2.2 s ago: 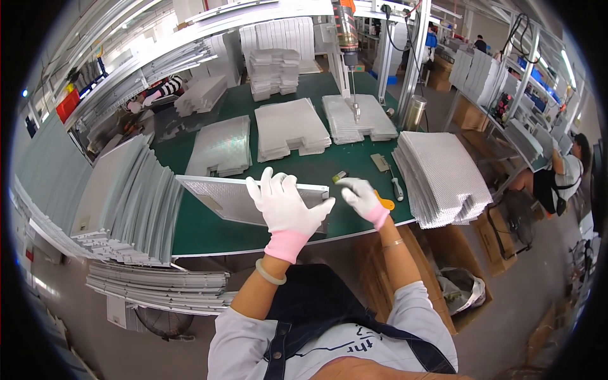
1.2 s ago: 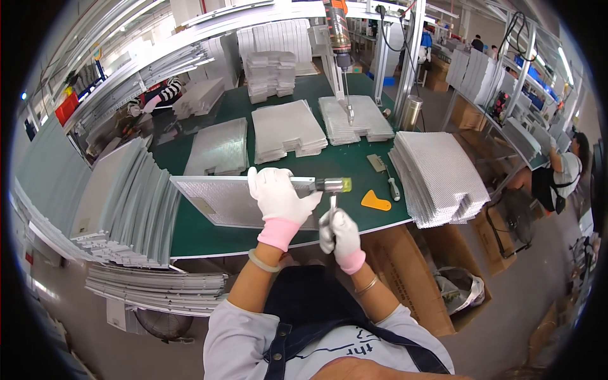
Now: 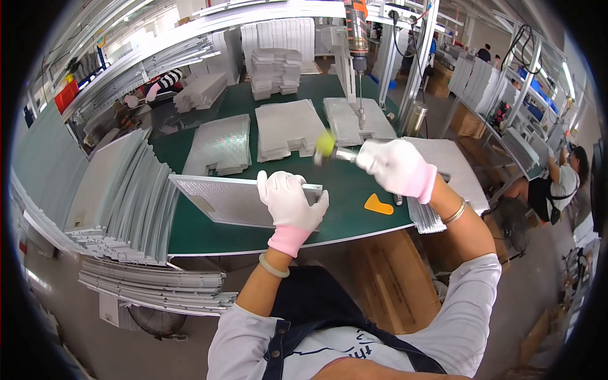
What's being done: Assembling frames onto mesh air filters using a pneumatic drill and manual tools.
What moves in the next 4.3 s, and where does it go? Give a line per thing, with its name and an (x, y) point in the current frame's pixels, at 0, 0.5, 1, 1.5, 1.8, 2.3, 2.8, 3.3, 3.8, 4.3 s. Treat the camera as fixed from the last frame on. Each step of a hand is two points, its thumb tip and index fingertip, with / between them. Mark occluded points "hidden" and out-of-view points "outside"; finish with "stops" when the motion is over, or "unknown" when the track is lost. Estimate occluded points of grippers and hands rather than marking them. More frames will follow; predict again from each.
mallet with yellow-green tip and black handle: (366, 160) (374, 176) (352, 197) (352, 205) stops
orange and black drill with grey screw feeder: (357, 40) (357, 40) (357, 40) (357, 29) (360, 32) (331, 67) (322, 71) (316, 74) (321, 93) (323, 98)
left hand: (321, 191)/(302, 184) (321, 191)/(303, 181) (324, 186)/(305, 176) (328, 188)/(309, 179) (324, 181)/(306, 172) (322, 178)/(306, 160) (324, 177)/(311, 163) (325, 176)/(314, 176) (324, 177)/(316, 166) (321, 176)/(315, 169)
right hand: (360, 155)/(371, 163) (364, 172)/(374, 177) (352, 198)/(353, 186) (334, 3)/outside (350, 14)/(352, 7) outside (318, 4)/(313, 4) (321, 12)/(316, 2) (300, 39)/(300, 45) (307, 43)/(299, 47)

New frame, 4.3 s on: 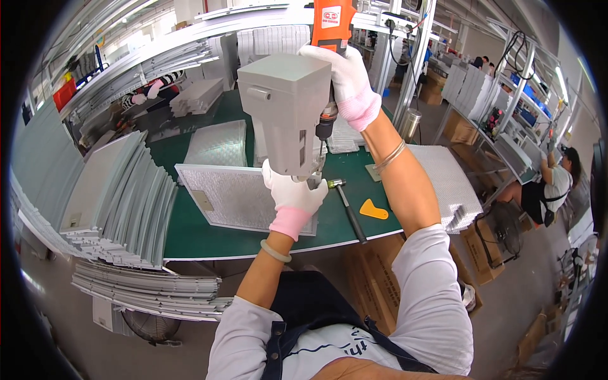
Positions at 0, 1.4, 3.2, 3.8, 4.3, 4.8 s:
aluminium-framed mesh filter: (247, 198) (248, 198) (338, 174) (332, 180) (334, 180) (330, 184)
orange and black drill with grey screw feeder: (326, 104) (347, 86) (341, 79) (349, 9) (361, 12) (340, 34)
left hand: (318, 183)/(312, 175) (315, 187)/(303, 166) (322, 133)/(310, 122) (321, 141)/(310, 135) stops
right hand: (309, 52)/(302, 56) (342, 37)/(338, 46) outside outside outside outside

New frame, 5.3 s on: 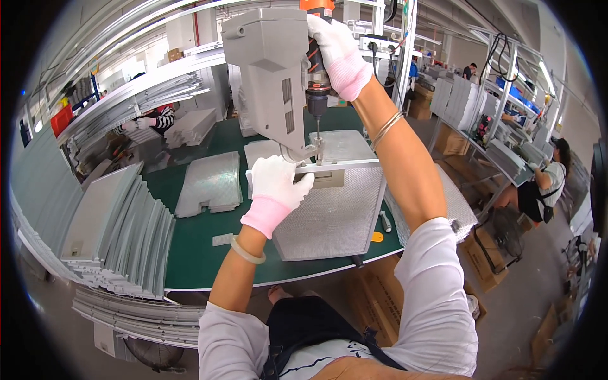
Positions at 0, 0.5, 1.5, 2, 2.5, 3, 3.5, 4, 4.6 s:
aluminium-framed mesh filter: (323, 211) (326, 211) (251, 192) (87, 209) (98, 210) stops
orange and black drill with grey screw feeder: (317, 76) (318, 79) (268, 83) stops
shiny notched mesh sheet: (210, 181) (210, 181) (210, 181) (210, 181) (210, 181) (210, 181) (210, 180) (192, 184) (285, 239)
left hand: (310, 175)/(304, 165) (315, 175)/(307, 167) (191, 188)/(185, 183) (72, 244)/(72, 243) (170, 261)/(170, 259) (185, 210)/(182, 203) (191, 196)/(182, 198) (188, 201)/(188, 195) (273, 272)/(268, 263)
right hand: (301, 18)/(295, 29) (301, 23)/(298, 36) (362, 196)/(364, 179) (352, 249)/(355, 229) (315, 235)/(318, 226) (229, 206)/(232, 191) (225, 202)/(231, 190) (275, 187)/(272, 178) (330, 252)/(326, 230)

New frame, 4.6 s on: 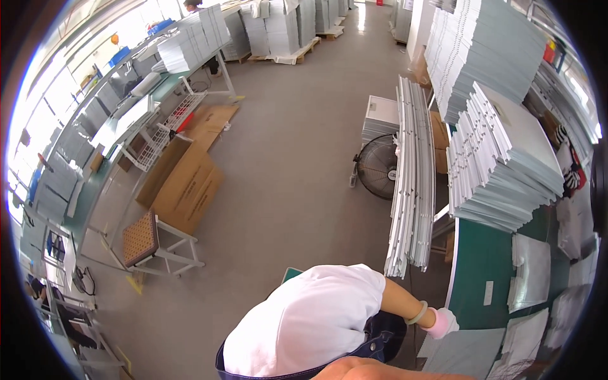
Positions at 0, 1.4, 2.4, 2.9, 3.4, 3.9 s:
shiny notched mesh sheet: (464, 353) (450, 359) stops
fine notched mesh sheet: (523, 340) (523, 340) (530, 351) (543, 342) (536, 351) hidden
left hand: (440, 333)/(449, 329) (518, 320)/(525, 310) (519, 333)/(525, 316) (524, 326)/(530, 309) (532, 321)/(538, 313) (546, 316)/(553, 308)
right hand: outside outside (508, 377)/outside (508, 379)/outside outside outside

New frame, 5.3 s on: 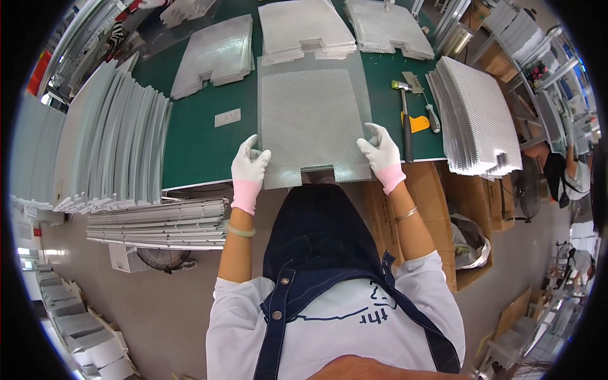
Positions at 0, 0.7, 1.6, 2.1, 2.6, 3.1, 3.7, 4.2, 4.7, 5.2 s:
fine notched mesh sheet: (314, 118) (314, 124) (315, 124) (312, 129) stops
coarse notched mesh sheet: (388, 25) (388, 25) (388, 25) (388, 25) (388, 25) (388, 25) (395, 23) (395, 22) (395, 22) outside
left hand: (268, 153)/(255, 137) (271, 155)/(258, 141) (273, 156)/(260, 141) (272, 158)/(262, 142) (270, 154)/(267, 150) (276, 162)/(266, 155) (277, 163)/(267, 154) (285, 145)/(276, 139) (376, 52)/(364, 37) (366, 17)/(346, 9)
right hand: (359, 142)/(367, 127) (356, 144)/(364, 127) (358, 141)/(367, 127) (357, 144)/(369, 128) (401, 90)/(402, 83) (405, 47)/(421, 45) (415, 45)/(426, 44) (409, 47)/(421, 44) (419, 36)/(425, 38) (434, 14)/(434, 11)

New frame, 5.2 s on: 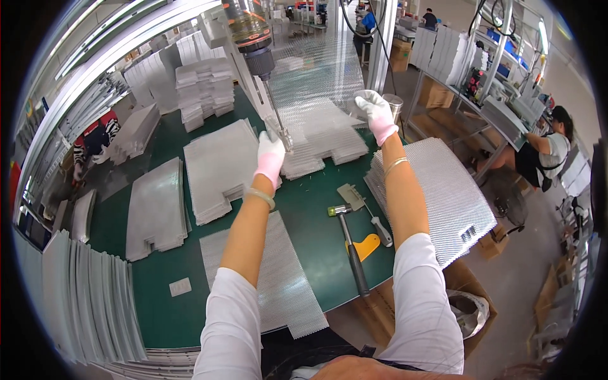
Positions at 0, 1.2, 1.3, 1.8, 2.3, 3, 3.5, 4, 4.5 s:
coarse notched mesh sheet: (313, 81) (293, 84) (300, 84) (252, 220) (247, 300) (243, 304) (247, 302) stops
left hand: (286, 135)/(267, 130) (276, 144)/(282, 155) (285, 145)/(286, 156) (203, 241)/(210, 222) (231, 329)/(212, 310) (236, 326)/(220, 312) (240, 325)/(224, 313) (241, 325)/(223, 312) (238, 321)/(230, 310)
right hand: (357, 100)/(355, 96) (358, 73)/(356, 72) (358, 80)/(356, 79) (335, 197)/(332, 192) (311, 298)/(319, 270) (313, 298)/(319, 271) (313, 297)/(320, 272) (310, 298)/(322, 272) (313, 290)/(317, 278)

